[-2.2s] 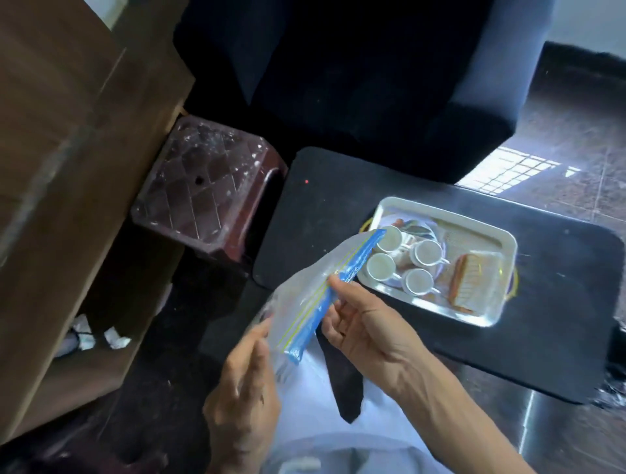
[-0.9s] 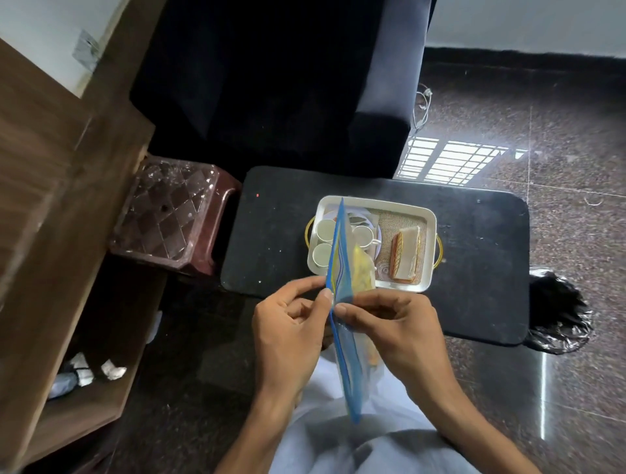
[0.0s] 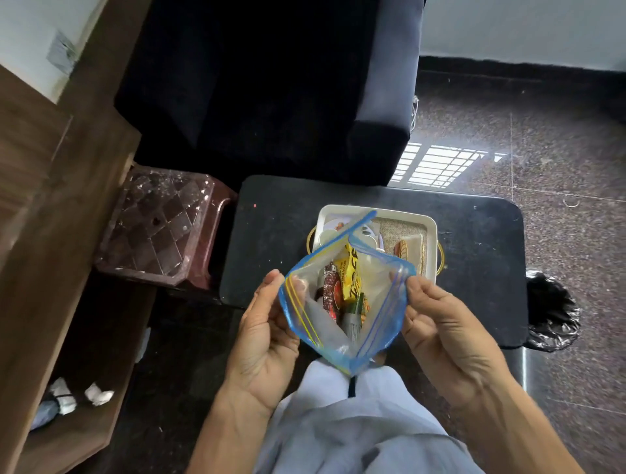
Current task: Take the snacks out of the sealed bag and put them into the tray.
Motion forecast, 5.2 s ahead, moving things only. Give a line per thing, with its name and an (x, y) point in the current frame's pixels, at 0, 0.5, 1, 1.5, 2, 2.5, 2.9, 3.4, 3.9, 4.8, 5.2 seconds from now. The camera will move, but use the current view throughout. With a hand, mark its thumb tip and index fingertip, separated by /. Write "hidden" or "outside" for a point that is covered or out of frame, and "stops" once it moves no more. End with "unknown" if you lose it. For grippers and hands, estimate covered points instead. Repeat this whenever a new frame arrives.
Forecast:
clear zip bag with blue seal: (345, 296) (342, 293) (397, 310) (491, 328) (552, 314) (548, 324) (513, 331) (477, 333) (448, 346) (493, 329) (489, 336)
red-brown mixture snack packet: (331, 291) (326, 296) (406, 308) (469, 317) (469, 328) (468, 338) (509, 322) (584, 224) (490, 263) (536, 260) (536, 260)
yellow Zoff soya chunks packet: (349, 272) (342, 260) (414, 283) (475, 302) (523, 282) (504, 290) (489, 296) (471, 303) (458, 311) (463, 282) (468, 298)
green snack packet: (354, 318) (354, 306) (435, 325) (501, 340) (532, 342) (566, 343) (540, 339) (498, 340) (475, 343) (493, 340) (495, 344)
left hand: (287, 280)/(288, 271) (307, 268)/(325, 277) (374, 276)/(392, 285) (438, 285)/(457, 298) (489, 279)/(511, 284) (476, 281)/(495, 283) (457, 295)/(471, 290) (424, 317)/(436, 316) (404, 333)/(403, 332) (436, 305)/(449, 300) (426, 309)/(442, 300)
right hand: (402, 282)/(391, 274) (388, 276)/(373, 273) (426, 281)/(440, 265) (505, 278)/(511, 277) (489, 323)/(468, 325) (464, 322)/(449, 312) (527, 296)/(486, 294) (613, 212)/(603, 217) (503, 263)/(505, 269) (438, 314)/(425, 313) (420, 313)/(413, 314)

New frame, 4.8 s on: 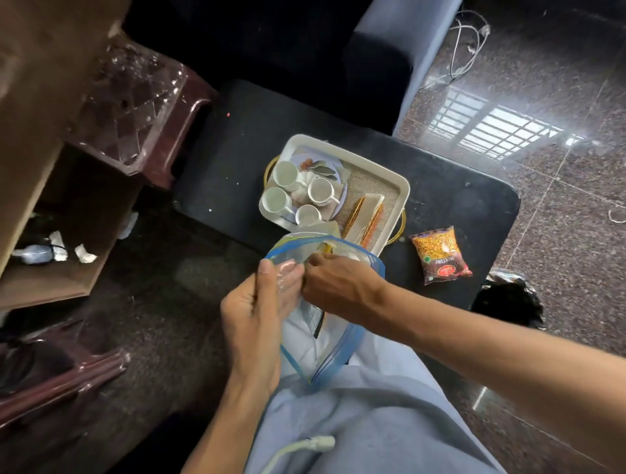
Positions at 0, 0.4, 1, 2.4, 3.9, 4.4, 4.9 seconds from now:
clear zip bag with blue seal: (323, 308) (318, 314) (280, 297) (305, 281) (300, 289) (319, 294) (327, 292)
yellow Zoff soya chunks packet: (326, 250) (304, 270) (264, 305) (443, 230) stops
green snack packet: (314, 319) (320, 323) hidden (320, 272) (499, 227) (419, 268) (422, 270)
left hand: (266, 262)/(296, 263) (263, 265)/(290, 261) (221, 262)/(253, 259) (246, 255)/(272, 252) (243, 263)/(265, 257) (264, 268)/(282, 259) (275, 263)/(294, 256)
right hand: (309, 277)/(304, 273) (302, 271)/(303, 271) (298, 274)/(270, 256) (463, 229)/(468, 228) (505, 226)/(506, 226) (418, 262)/(429, 262) (442, 272)/(459, 255)

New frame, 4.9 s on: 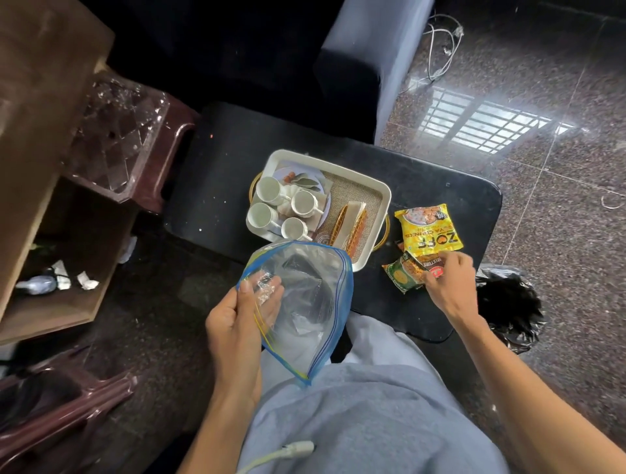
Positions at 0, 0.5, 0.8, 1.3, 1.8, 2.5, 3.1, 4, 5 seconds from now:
clear zip bag with blue seal: (298, 305) (302, 281) (315, 268) (263, 251) (252, 275) (512, 317) (507, 310) hidden hidden
green snack packet: (406, 273) (406, 273) (406, 273) (406, 273) (406, 273) (406, 273) (406, 273) (411, 273) (307, 154)
left hand: (245, 281)/(264, 273) (295, 265)/(311, 266) (282, 296)/(261, 269) (258, 256)/(274, 238) (251, 257)/(261, 240) (447, 319)/(448, 305) (450, 304)/(450, 298) (405, 276)/(399, 251) (293, 154)/(294, 147)
right hand: (425, 274)/(441, 256) (291, 319)/(303, 246) (333, 254)/(339, 247) (264, 286)/(266, 300) (247, 305)/(258, 234) (512, 319)/(526, 312) (508, 314)/(526, 315) (420, 281)/(425, 269) (301, 156)/(316, 144)

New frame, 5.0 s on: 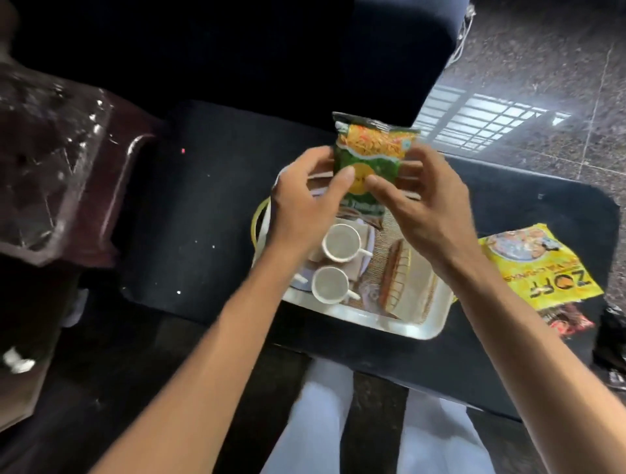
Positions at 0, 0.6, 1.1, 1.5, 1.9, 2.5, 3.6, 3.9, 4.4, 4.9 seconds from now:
red-brown mixture snack packet: (561, 319) (561, 319) (561, 319) (561, 319) (561, 319) (561, 319) (561, 319) (561, 319) (561, 319) (540, 305)
yellow Zoff soya chunks packet: (536, 267) (536, 267) (536, 267) (536, 267) (549, 262) (563, 207) (383, 183) (383, 186) (376, 185) (376, 185)
green snack packet: (368, 168) (316, 179) stops
left hand: (346, 171)/(344, 159) (301, 174)/(301, 168) (372, 189)/(379, 180) (520, 269)/(529, 260) (525, 251)/(544, 240) (557, 221)/(548, 195) (360, 184)/(360, 177) (366, 189)/(346, 171) (483, 233)/(488, 217) (530, 299)/(526, 284)
right hand: (369, 174)/(387, 150) (319, 181)/(336, 168) (469, 236)/(473, 225) (570, 284)/(608, 281) (574, 265)/(590, 257) outside (387, 190)/(405, 183) (396, 191)/(420, 178) (531, 255)/(539, 245) (542, 316)/(563, 296)

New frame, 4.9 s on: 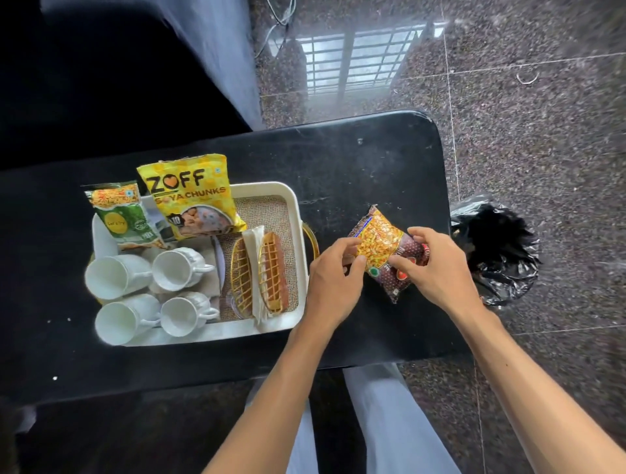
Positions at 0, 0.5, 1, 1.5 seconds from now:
red-brown mixture snack packet: (384, 251) (380, 253) (321, 204) (260, 181)
left hand: (361, 255)/(360, 239) (368, 253)/(369, 207) (313, 222)/(306, 195) (231, 187)/(228, 174)
right hand: (388, 261)/(407, 232) (387, 261)/(387, 220) (336, 230)/(366, 166) (258, 193)/(274, 163)

